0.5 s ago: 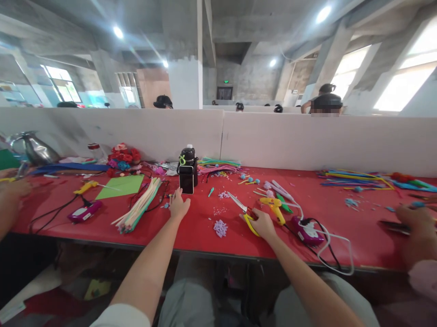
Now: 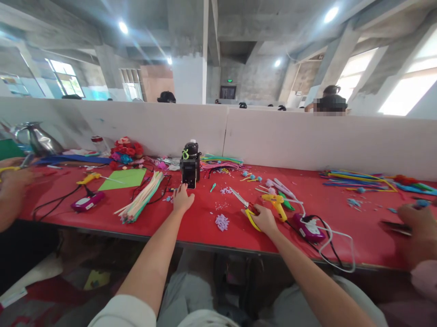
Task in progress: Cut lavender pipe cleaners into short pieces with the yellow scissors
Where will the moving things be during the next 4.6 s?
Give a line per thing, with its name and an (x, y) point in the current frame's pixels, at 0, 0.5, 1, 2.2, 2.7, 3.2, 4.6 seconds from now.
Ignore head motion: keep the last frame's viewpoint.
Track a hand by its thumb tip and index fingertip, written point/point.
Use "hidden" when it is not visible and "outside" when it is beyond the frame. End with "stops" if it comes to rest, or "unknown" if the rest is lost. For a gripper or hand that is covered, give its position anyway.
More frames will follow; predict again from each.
yellow-handled scissors: (247, 208) (249, 205) (246, 210) (250, 215) (248, 213) (248, 214) (256, 217)
left hand: (191, 194)/(187, 184) (194, 197)/(192, 186) (187, 188)/(180, 178) (180, 184)/(181, 175) (188, 183)/(185, 183) (181, 181)/(182, 177) (229, 188)/(230, 188)
right hand: (244, 209)/(255, 215) (246, 208)/(256, 215) (242, 212)/(253, 217) (244, 219)/(252, 221) (243, 216)/(253, 220) (244, 218)/(254, 220) (255, 222)/(267, 225)

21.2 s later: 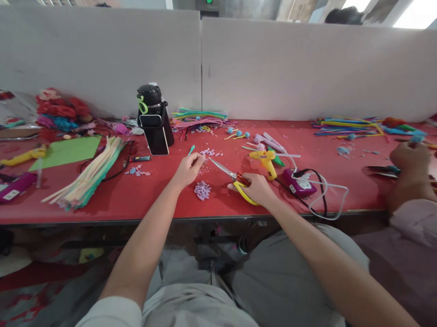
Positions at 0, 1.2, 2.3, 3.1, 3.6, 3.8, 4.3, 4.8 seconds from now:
yellow-handled scissors: (235, 176) (235, 177) (235, 176) (239, 162) (235, 177) (238, 177) (243, 177) (245, 175)
left hand: (206, 156)/(203, 166) (204, 154)/(200, 167) (205, 154)/(203, 165) (194, 167)/(188, 177) (205, 153)/(205, 154) (214, 154)/(215, 153) (217, 155)/(215, 155) (220, 152)/(218, 150)
right hand: (229, 186)/(248, 188) (229, 187)/(249, 188) (230, 185)/(248, 188) (233, 168)/(250, 175) (232, 185)/(246, 181) (234, 188)/(250, 182) (241, 185)/(255, 184) (243, 183)/(258, 184)

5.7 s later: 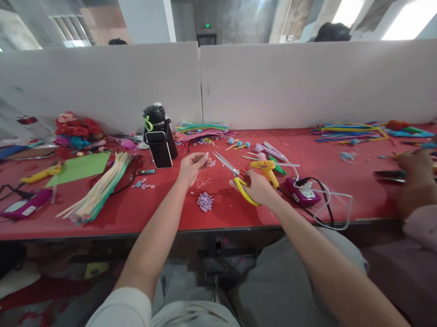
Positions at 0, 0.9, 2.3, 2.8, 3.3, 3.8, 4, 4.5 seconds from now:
yellow-handled scissors: (237, 174) (235, 176) (237, 178) (238, 187) stops
short lavender pipe cleaner piece: (208, 155) (213, 159) (207, 164) (210, 167) stops
left hand: (208, 156)/(205, 157) (215, 160)/(214, 163) (206, 162)/(204, 170) (209, 168)/(207, 176) stops
right hand: (231, 183)/(245, 184) (229, 184)/(244, 189) (232, 187)/(246, 189) (234, 196)/(250, 197) stops

